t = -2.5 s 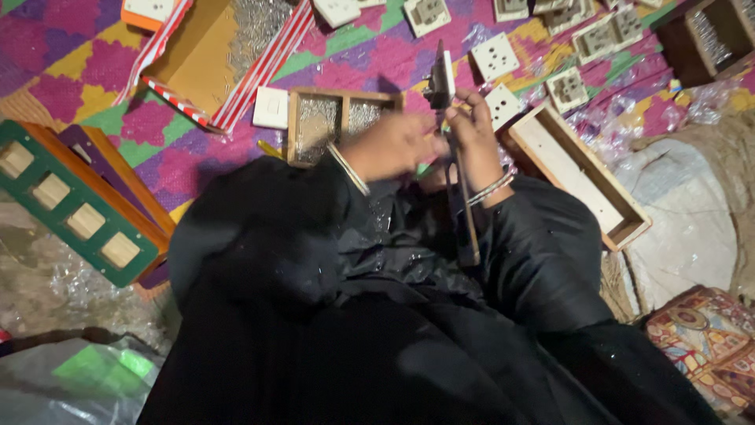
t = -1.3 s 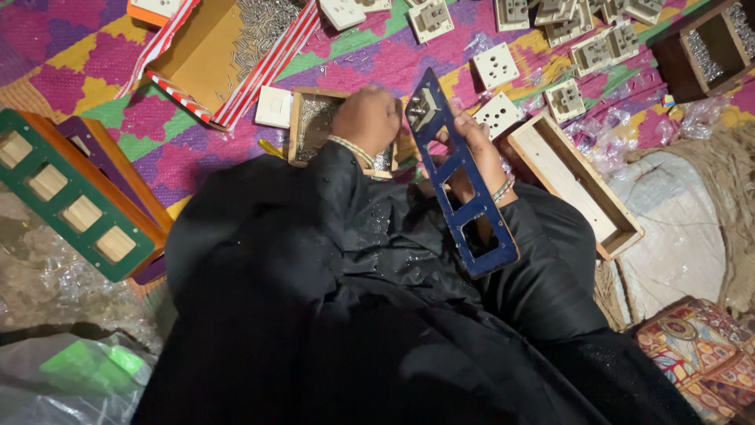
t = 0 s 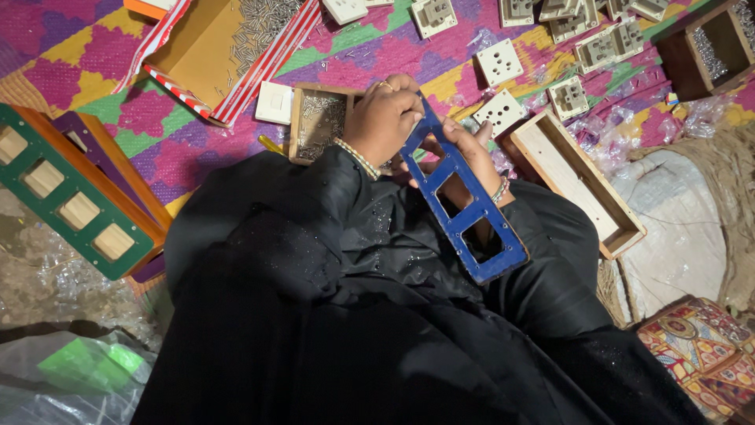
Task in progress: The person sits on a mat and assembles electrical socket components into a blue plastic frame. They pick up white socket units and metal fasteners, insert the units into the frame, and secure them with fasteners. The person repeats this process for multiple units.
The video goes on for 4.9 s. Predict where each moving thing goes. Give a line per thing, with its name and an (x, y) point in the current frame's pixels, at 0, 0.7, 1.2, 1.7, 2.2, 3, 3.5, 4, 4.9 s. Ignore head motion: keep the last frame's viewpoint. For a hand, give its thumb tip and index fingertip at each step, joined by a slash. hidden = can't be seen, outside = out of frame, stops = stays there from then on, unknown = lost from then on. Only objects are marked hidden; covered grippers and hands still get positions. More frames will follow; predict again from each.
blue plastic frame: (458, 183) (458, 183) (458, 181) (460, 181) (459, 181) (456, 182) (458, 181) (458, 182) (462, 166)
left hand: (417, 117)/(415, 115) (419, 114)/(416, 113) (424, 117)/(422, 110) (424, 116)/(422, 112) (425, 117)/(418, 107) (417, 118)/(423, 120) (423, 116)/(415, 115) (417, 120)/(423, 117) (374, 144)/(372, 143)
right hand: (446, 126)/(424, 118) (447, 126)/(430, 119) (451, 126)/(431, 116) (450, 124)/(431, 116) (452, 125)/(431, 116) (449, 127)/(426, 115) (447, 127)/(425, 115) (447, 126)/(425, 112) (469, 115)/(445, 100)

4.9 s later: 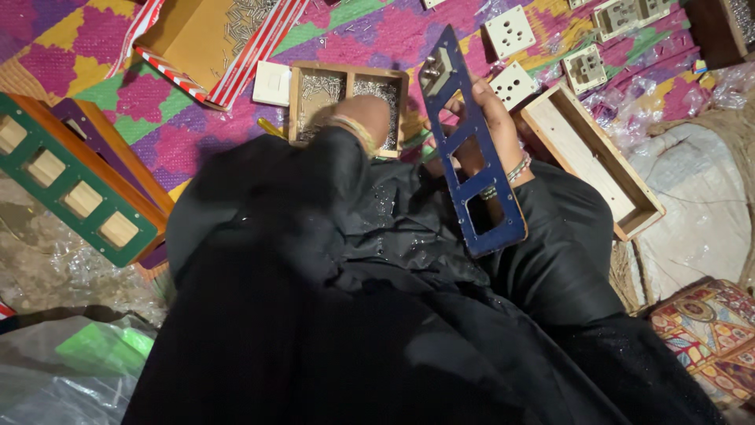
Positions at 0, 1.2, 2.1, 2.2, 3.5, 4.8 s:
blue plastic frame: (470, 142) (476, 132) (483, 134) (485, 133) (470, 129) (474, 125)
white socket unit: (438, 71) (434, 61) (441, 58) (442, 57) (435, 43) (444, 42)
left hand: (378, 119)/(377, 118) (388, 134)/(382, 129) (424, 84)/(420, 82) (424, 84)/(421, 80) (422, 82)/(417, 81) (427, 83)/(425, 77)
right hand: (478, 86)/(453, 69) (493, 77)/(460, 66) (503, 78)/(457, 75) (506, 77)/(456, 76) (496, 77)/(449, 77) (510, 85)/(462, 73)

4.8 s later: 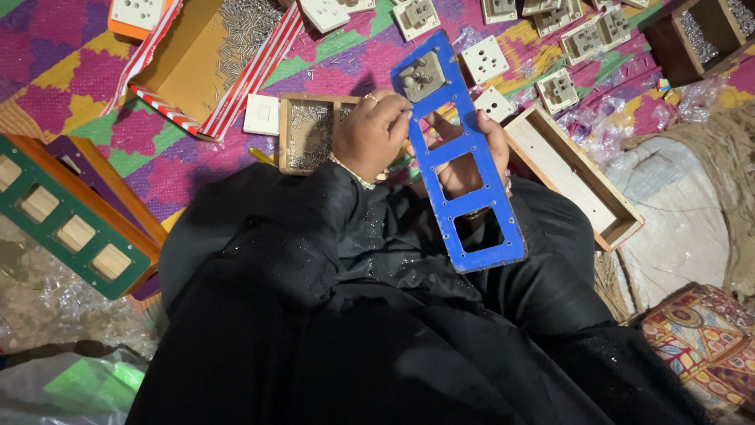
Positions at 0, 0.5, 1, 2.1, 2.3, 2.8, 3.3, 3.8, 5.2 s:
blue plastic frame: (455, 150) (454, 152) (455, 152) (457, 149) (458, 150) (456, 150) (457, 151) (455, 151) (386, 159)
white socket unit: (421, 77) (419, 77) (420, 77) (423, 74) (423, 74) (421, 74) (421, 76) (418, 76) (342, 89)
left hand: (408, 114)/(406, 109) (408, 110)/(404, 107) (409, 111)/(404, 108) (408, 110)/(403, 102) (405, 106)/(401, 99) (402, 108)/(398, 98) (402, 107)/(398, 95) (399, 107)/(396, 92) (335, 155)/(322, 84)
right hand: (485, 112)/(440, 103) (484, 113)/(434, 105) (485, 112)/(431, 106) (490, 114)/(449, 94) (490, 114)/(445, 95) (490, 116)/(442, 97) (488, 117)/(446, 96) (485, 116)/(439, 97) (376, 177)/(360, 110)

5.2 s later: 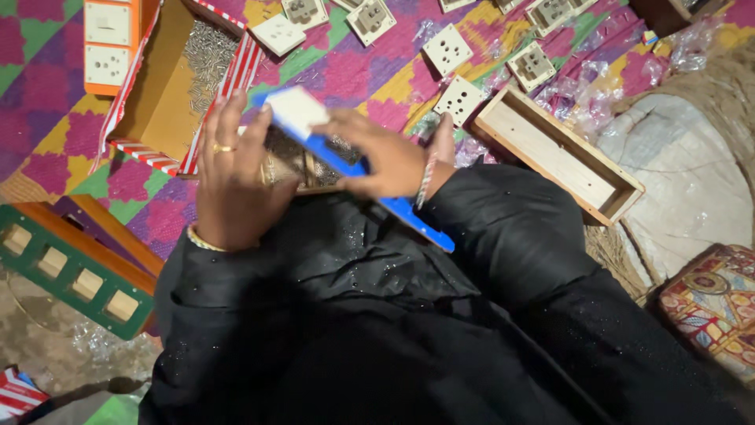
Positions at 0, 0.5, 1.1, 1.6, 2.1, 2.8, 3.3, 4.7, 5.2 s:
blue plastic frame: (354, 171) (379, 238) (378, 235) (344, 143) (306, 93) (313, 97) (348, 135) (372, 134) (376, 136)
white socket unit: (297, 111) (304, 152) (312, 194) hidden hidden hidden hidden hidden hidden
white socket unit: (458, 100) (458, 100) (458, 100) (458, 100) (458, 100) (443, 78) (361, 139) (337, 148) (339, 149)
left hand: (299, 176)/(269, 113) (321, 229)/(329, 158) (315, 244)/(332, 156) (312, 172)/(298, 104) (299, 132)/(236, 89) (301, 152)/(253, 99) (332, 165)/(303, 103) (354, 159)/(325, 101) (350, 171)/(329, 104)
right hand: (347, 190)/(319, 128) (348, 246)/(316, 207) (352, 251)/(324, 210) (392, 180)/(357, 110) (477, 97)/(489, 70) (478, 68)/(482, 71) (401, 113)/(399, 109) (375, 168)/(361, 102) (373, 165)/(363, 106)

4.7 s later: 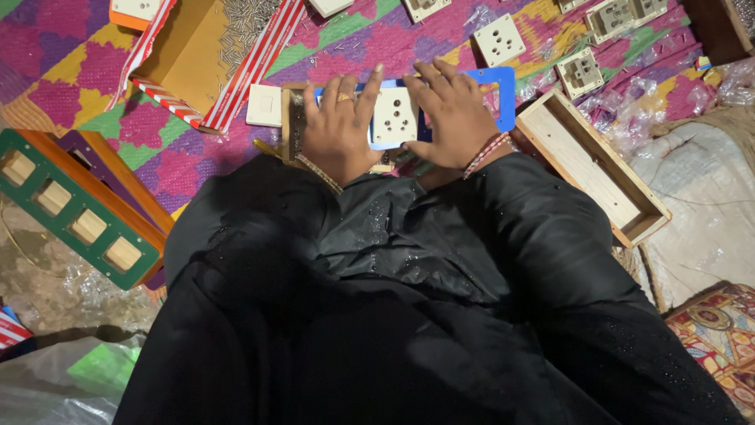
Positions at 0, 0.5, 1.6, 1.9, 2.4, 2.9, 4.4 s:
blue plastic frame: (415, 109) (418, 112) (475, 94) (465, 99) (469, 100) (493, 86) (413, 143)
white socket unit: hidden hidden (404, 57) (392, 71) (396, 75) (427, 42) (337, 137)
white socket unit: (395, 114) (396, 117) (424, 87) (411, 96) (403, 88) (451, 83) (314, 162)
red-striped cardboard box of screws: (212, 54) (212, 54) (212, 54) (212, 54) (204, 45) (187, 64) (174, 110)
left hand: (391, 133)/(375, 65) (384, 145)/(378, 70) (316, 126)/(310, 121) (298, 88)/(296, 82) (236, 66)/(243, 63) (215, 81)/(215, 79) (223, 99)/(204, 79)
right hand: (410, 145)/(408, 74) (408, 143)/(408, 79) (452, 126)/(473, 50) (446, 135)/(460, 61) (451, 141)/(464, 65) (467, 121)/(495, 49) (406, 171)/(392, 108)

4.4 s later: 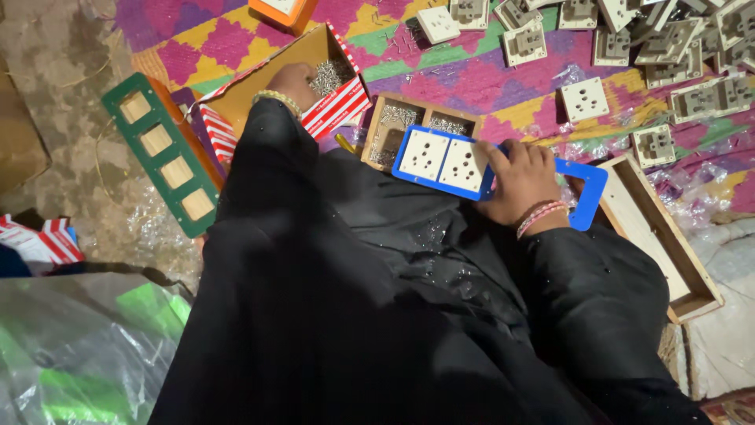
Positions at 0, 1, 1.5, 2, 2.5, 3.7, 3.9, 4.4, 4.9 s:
blue plastic frame: (494, 177) (505, 172) (507, 175) (505, 174) (515, 170) (647, 266) (611, 221) (549, 179) (516, 185)
white socket unit: (423, 155) (437, 145) (439, 148) (435, 149) (448, 143) (550, 187) (519, 154) (474, 136) (446, 158)
white socket unit: (464, 165) (475, 158) (477, 160) (474, 161) (486, 156) (607, 226) (573, 188) (518, 160) (485, 173)
red-striped cardboard box of screws: (283, 97) (257, 102) (268, 113) (268, 113) (268, 113) (268, 113) (268, 113) (268, 113) (276, 113)
white square switch: hidden hidden hidden (393, 59) (432, 57) stops
left hand: (319, 98)/(308, 77) (359, 95)/(354, 95) (367, 102)/(358, 97) (384, 68)/(375, 53) (383, 96)/(379, 91) (471, 205)/(459, 185) (468, 207)/(465, 192) (362, 122)/(357, 121) (349, 117)/(346, 113)
right hand: (479, 202)/(484, 141) (487, 204)/(497, 138) (488, 207)/(498, 140) (485, 204)/(495, 139) (490, 207)/(510, 139) (600, 287)/(662, 208) (568, 248)/(616, 171) (520, 208)/(545, 144) (491, 218)/(509, 152)

